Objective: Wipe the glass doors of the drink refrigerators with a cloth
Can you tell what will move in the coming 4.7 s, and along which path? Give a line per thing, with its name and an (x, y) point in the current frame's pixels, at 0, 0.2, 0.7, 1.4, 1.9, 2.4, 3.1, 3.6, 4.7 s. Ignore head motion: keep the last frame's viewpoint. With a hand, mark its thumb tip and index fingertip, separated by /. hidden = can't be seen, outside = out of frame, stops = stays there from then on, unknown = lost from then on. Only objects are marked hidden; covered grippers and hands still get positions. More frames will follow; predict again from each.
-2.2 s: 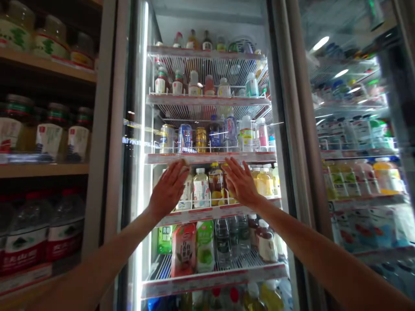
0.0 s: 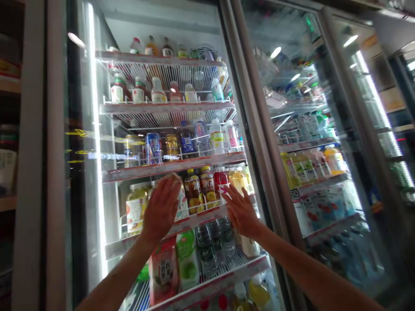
small beige cloth: (172, 183) (198, 201) (184, 190) (199, 195) (220, 201) (236, 192) (206, 170) (206, 157) (109, 217)
left hand: (179, 203)/(183, 187) (192, 217)/(202, 202) (176, 217)/(165, 196) unknown
right hand: (229, 207)/(220, 194) (230, 208)/(221, 194) (173, 210)/(174, 188) (202, 214)/(195, 202) (227, 219)/(217, 206) (236, 208)/(228, 196) (217, 180)/(207, 171) (199, 175)/(190, 162) (118, 242)/(95, 235)

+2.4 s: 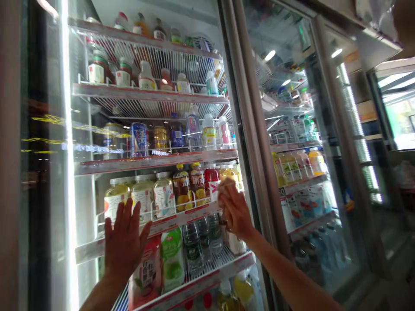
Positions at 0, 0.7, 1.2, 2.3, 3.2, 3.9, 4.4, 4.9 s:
small beige cloth: (226, 189) (196, 166) (197, 152) (79, 215) (169, 224) (201, 216) (233, 194) (249, 211)
left hand: (148, 221)/(139, 202) (128, 196)/(110, 174) (98, 201)/(74, 181) (6, 286)/outside (142, 239)/(129, 217) (171, 237)/(164, 219) (174, 244)/(167, 226) (188, 279)/(184, 257)
right hand: (225, 206)/(218, 193) (207, 177)/(197, 167) (189, 171)/(179, 156) (90, 245)/(59, 237) (174, 236)/(162, 225) (207, 227)/(196, 215) (232, 214)/(227, 198) (249, 231)/(246, 216)

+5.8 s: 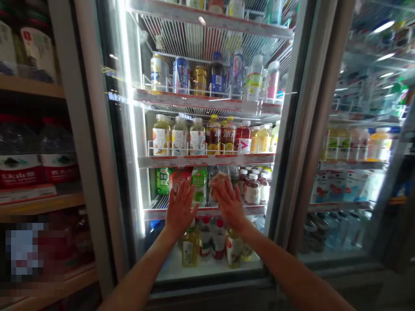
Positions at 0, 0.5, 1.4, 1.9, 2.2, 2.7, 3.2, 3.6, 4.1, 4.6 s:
small beige cloth: (219, 185) (198, 191) (138, 185) (141, 201) (173, 184) (202, 180) (221, 180) (228, 187) (249, 189) (272, 194)
left hand: (197, 202)/(194, 185) (183, 206)/(178, 188) (126, 209)/(115, 190) (127, 206)/(117, 188) (153, 197)/(144, 179) (179, 197)/(174, 179) (200, 197)/(198, 179) (211, 197)/(210, 180) (212, 197)/(211, 181) (215, 198)/(210, 181)
right hand: (223, 199)/(215, 188) (202, 204)/(192, 195) (148, 203)/(131, 194) (150, 209)/(132, 200) (179, 199)/(164, 188) (206, 198)/(195, 186) (222, 198)/(215, 186) (228, 202)/(221, 191) (250, 203)/(247, 190) (259, 206)/(259, 193)

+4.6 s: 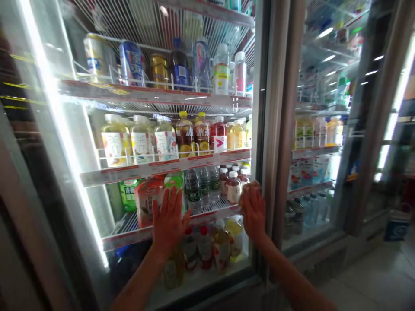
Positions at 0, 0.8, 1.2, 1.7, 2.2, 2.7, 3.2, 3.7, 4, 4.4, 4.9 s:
small beige cloth: (250, 192) (252, 176) (251, 162) (218, 169) (245, 157) (247, 152) (195, 172) (218, 154) (194, 167) (198, 166) (191, 156)
left hand: (189, 208)/(179, 191) (186, 211)/(177, 191) (180, 200)/(168, 180) (179, 197)/(168, 178) (180, 197)/(169, 178) (171, 186)/(155, 165) (170, 183)/(153, 161) (166, 187)/(151, 166) (165, 189)/(149, 168) (163, 190)/(149, 170) (200, 177)/(197, 156)
right hand: (239, 206)/(237, 194) (238, 191)/(240, 177) (236, 182)/(238, 166) (226, 180)/(221, 166) (234, 174)/(234, 160) (236, 171)/(239, 155) (213, 180)/(205, 167) (213, 173)/(207, 159) (204, 182)/(192, 170) (207, 178)/(199, 166) (199, 181)/(202, 154)

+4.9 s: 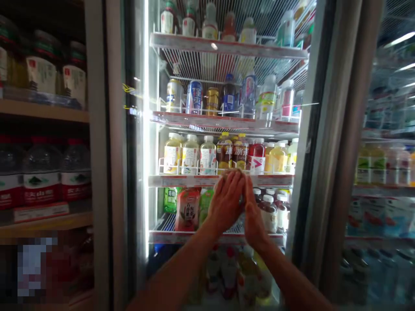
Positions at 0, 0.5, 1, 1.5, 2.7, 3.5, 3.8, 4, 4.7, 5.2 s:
small beige cloth: (238, 177) (200, 169) (202, 166) (201, 170) (211, 171) (209, 159) (186, 136) (184, 132) (224, 138) (202, 103)
left hand: (243, 198)/(243, 178) (208, 184)/(207, 167) (198, 180)/(197, 163) (193, 182)/(195, 164) (198, 179)/(207, 164) (195, 166)/(206, 152) (186, 150)/(191, 133) (186, 148)/(192, 130) (208, 144)/(220, 131) (212, 125)/(219, 106)
right hand: (246, 203)/(250, 178) (255, 187)/(261, 170) (256, 187)/(261, 170) (256, 187)/(261, 171) (256, 187)/(261, 171) (260, 163)/(271, 145) (259, 166)/(270, 148) (260, 166)/(269, 148) (264, 164)/(269, 144) (284, 160)/(288, 140)

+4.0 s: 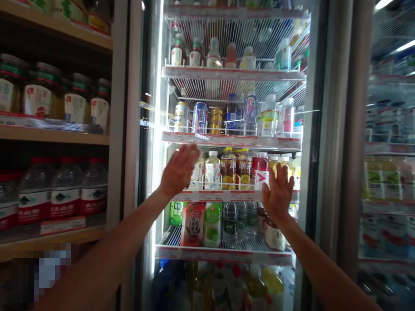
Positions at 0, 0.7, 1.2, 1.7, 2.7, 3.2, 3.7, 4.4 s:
small beige cloth: (191, 153) (227, 157) (207, 127) (243, 131) (271, 125) (252, 137) (181, 114) (220, 125)
left hand: (192, 167)/(198, 151) (213, 163)/(224, 150) (216, 145)/(222, 129) (246, 151)/(255, 137) (279, 149)/(290, 136) (238, 142)/(250, 129) (182, 128)/(185, 111) (210, 132)/(219, 120)
right hand: (263, 183)/(271, 166) (267, 182)/(271, 164) (287, 178)/(290, 160) (307, 178)/(309, 159) (320, 174)/(322, 154) (283, 161)/(283, 143) (261, 157)/(259, 140) (264, 158)/(262, 141)

